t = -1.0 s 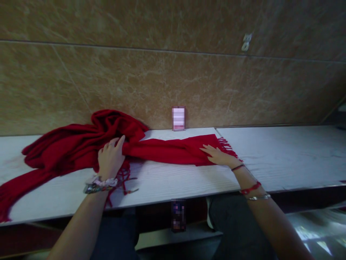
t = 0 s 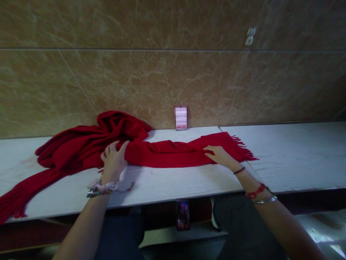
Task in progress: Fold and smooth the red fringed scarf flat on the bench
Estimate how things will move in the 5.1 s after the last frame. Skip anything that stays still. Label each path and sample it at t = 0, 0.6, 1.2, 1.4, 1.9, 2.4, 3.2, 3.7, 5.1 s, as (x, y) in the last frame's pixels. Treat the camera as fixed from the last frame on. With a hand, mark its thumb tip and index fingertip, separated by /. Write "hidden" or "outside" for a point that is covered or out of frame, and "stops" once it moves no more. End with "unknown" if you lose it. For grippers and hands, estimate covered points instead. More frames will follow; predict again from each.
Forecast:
left hand: (121, 158)/(126, 143) (181, 155)/(190, 152) (183, 151)/(187, 150) (192, 161)/(197, 157) (190, 157)/(197, 154) (189, 154)/(194, 153) (188, 154)/(194, 152) (190, 153)/(194, 150) (193, 162)/(202, 161)
right hand: (206, 153)/(201, 150) (208, 159)/(201, 156) (215, 156)/(209, 148) (217, 162)/(210, 153) (216, 159)/(211, 156) (207, 156)/(204, 154) (223, 151)/(220, 151) (233, 151)/(227, 151) (232, 160)/(226, 156)

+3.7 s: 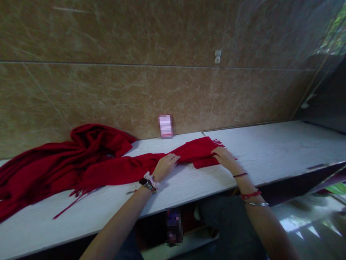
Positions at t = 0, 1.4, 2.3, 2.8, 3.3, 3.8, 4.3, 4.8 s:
left hand: (176, 161)/(180, 158) (179, 170)/(188, 168) (188, 178)/(190, 170) (189, 182)/(190, 171) (185, 173)/(185, 172) (186, 176)/(189, 167) (189, 174)/(191, 168) (191, 164)/(193, 163)
right hand: (215, 155)/(210, 155) (215, 163)/(209, 160) (186, 141)/(185, 142) (184, 140)/(184, 141) (189, 145)/(185, 141) (191, 152)/(188, 145) (194, 154)/(191, 147) (196, 151)/(193, 146)

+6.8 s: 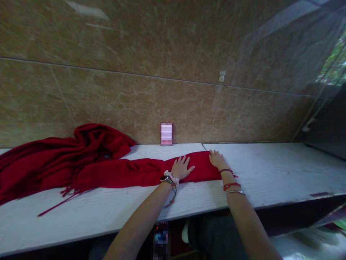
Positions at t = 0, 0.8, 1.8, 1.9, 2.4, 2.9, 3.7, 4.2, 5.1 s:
left hand: (194, 166)/(189, 158) (193, 167)/(188, 158) (193, 166)/(189, 158) (193, 166)/(189, 158) (192, 168)/(190, 160) (150, 176)/(154, 167) (145, 172)/(144, 161) (144, 173)/(144, 165) (145, 177)/(149, 163)
right hand: (210, 154)/(209, 149) (206, 155)/(205, 148) (198, 159)/(195, 155) (200, 158)/(197, 154) (201, 158)/(199, 154) (203, 159)/(201, 156) (203, 160)/(200, 157) (204, 161)/(201, 158) (170, 178)/(168, 172)

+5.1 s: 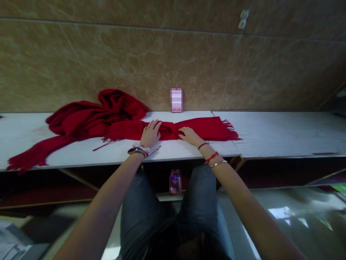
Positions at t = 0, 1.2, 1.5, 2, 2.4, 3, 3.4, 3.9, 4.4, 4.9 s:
red fringed scarf: (170, 131) (171, 131) (170, 131) (170, 131) (175, 131) (177, 131) (177, 131) (178, 131) (178, 127) (179, 127)
left hand: (159, 133)/(161, 123) (161, 129)/(165, 127) (141, 117)/(143, 114) (122, 118)/(121, 114) (151, 138)/(160, 127) (157, 137)/(164, 133) (156, 137)/(162, 132) (159, 136)/(163, 133) (184, 138)/(187, 134) (180, 135)/(183, 134)
right hand: (179, 136)/(177, 132) (184, 135)/(183, 135) (184, 135)/(183, 135) (187, 135)/(187, 134) (202, 127)/(201, 123) (204, 127)/(201, 127) (196, 139)/(191, 135) (198, 135)/(194, 135) (198, 134)/(194, 133) (197, 132)/(197, 133)

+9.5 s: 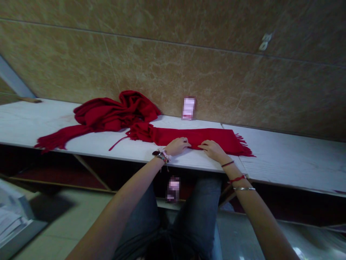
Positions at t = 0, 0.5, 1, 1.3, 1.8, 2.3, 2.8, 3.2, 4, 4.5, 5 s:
left hand: (188, 147)/(191, 147) (186, 148)/(189, 144) (186, 149)/(187, 143) (186, 148)/(186, 142) (181, 143)/(183, 137) (179, 144)/(178, 137) stops
right hand: (204, 149)/(198, 147) (199, 142)/(198, 144) (190, 135)/(189, 132) (186, 134)/(182, 132) (186, 133)/(185, 127) (189, 142)/(188, 136) (197, 140)/(193, 135) (195, 140)/(192, 137) (186, 145)/(184, 139) (201, 142)/(195, 138) (186, 144)/(185, 139)

